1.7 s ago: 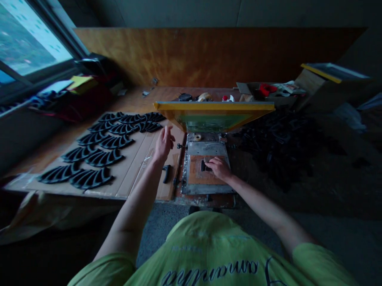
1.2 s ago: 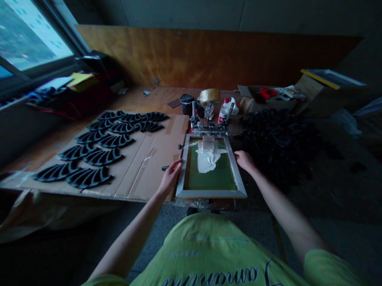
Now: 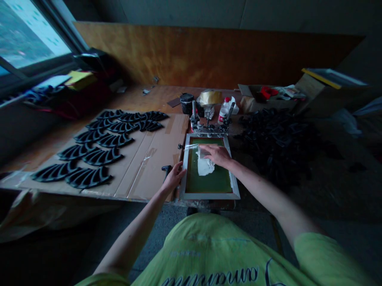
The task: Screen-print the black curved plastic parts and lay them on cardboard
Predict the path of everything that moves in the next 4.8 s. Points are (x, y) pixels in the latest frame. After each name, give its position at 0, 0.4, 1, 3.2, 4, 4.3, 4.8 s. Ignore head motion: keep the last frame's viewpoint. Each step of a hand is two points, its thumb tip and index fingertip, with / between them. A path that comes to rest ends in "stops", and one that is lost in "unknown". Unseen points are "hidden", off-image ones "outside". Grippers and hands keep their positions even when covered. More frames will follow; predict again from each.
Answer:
screen printing frame with green mesh: (209, 166) (214, 139) (216, 118) stops
small squeegee: (207, 151) (207, 123) stops
black curved plastic part: hidden (210, 167) (207, 165) (158, 171) stops
black curved plastic part: hidden hidden hidden hidden (225, 164) (206, 167) (206, 167)
left hand: (187, 170)/(184, 164) (172, 132)/(180, 135) (205, 172)/(208, 175) (161, 175)/(156, 176) (168, 177)/(157, 176) (170, 152)/(165, 156) (171, 119)/(180, 129)
right hand: (205, 158)/(200, 150) (229, 143)/(229, 145) (213, 166)/(210, 165) (265, 181)/(267, 174) (230, 166)/(228, 160) (208, 167)/(204, 164) (209, 168)/(205, 167)

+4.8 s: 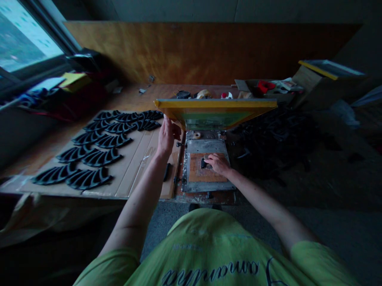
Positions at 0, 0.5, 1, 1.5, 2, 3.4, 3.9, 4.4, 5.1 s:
screen printing frame with green mesh: (212, 114) (210, 161) (208, 163) (208, 163) (210, 158) (213, 114) (211, 148) (208, 163) (208, 162)
small squeegee: hidden (205, 138) (204, 146) (204, 127) (204, 127) (204, 127) (204, 127) (204, 146) (206, 144)
black curved plastic part: (205, 164) hidden hidden hidden hidden hidden (152, 169) stops
left hand: (166, 115)/(177, 125) (180, 156)/(182, 155) (186, 166)/(184, 161) (186, 165)/(184, 161) (179, 151)/(181, 152) unknown

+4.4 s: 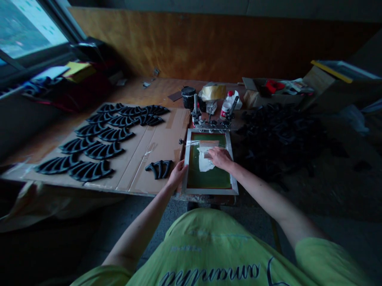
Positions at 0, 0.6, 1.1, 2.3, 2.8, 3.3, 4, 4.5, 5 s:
screen printing frame with green mesh: (210, 162) (210, 161) (217, 138) (221, 111) (221, 111) (211, 162) (210, 161) (211, 162) (218, 111)
black curved plastic part: hidden hidden (211, 163) hidden (148, 171) stops
left hand: (189, 165)/(186, 161) (189, 164)/(188, 163) (167, 128)/(182, 131) unknown
right hand: (210, 158)/(208, 157) (209, 168)/(208, 166) (234, 137)/(234, 140) (245, 154)/(244, 155) (211, 164)/(206, 162) (230, 143)/(230, 136) (214, 165)/(213, 167) (210, 144)/(209, 132) (217, 162)/(220, 161)

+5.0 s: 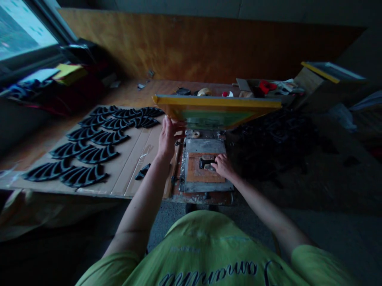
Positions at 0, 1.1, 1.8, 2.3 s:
black curved plastic part: (164, 169) (164, 169) (164, 169) (149, 151)
black curved plastic part: (158, 170) (158, 170) (157, 168) (150, 150)
black curved plastic part: (150, 171) (150, 171) (150, 169) (129, 143)
black curved plastic part: (143, 172) (143, 172) (142, 173) (119, 141)
black curved plastic part: (206, 164) hidden (137, 180) (131, 152)
right hand: (213, 163)/(216, 162) (246, 161)/(244, 162) (213, 165)/(208, 163) (211, 164)/(208, 162)

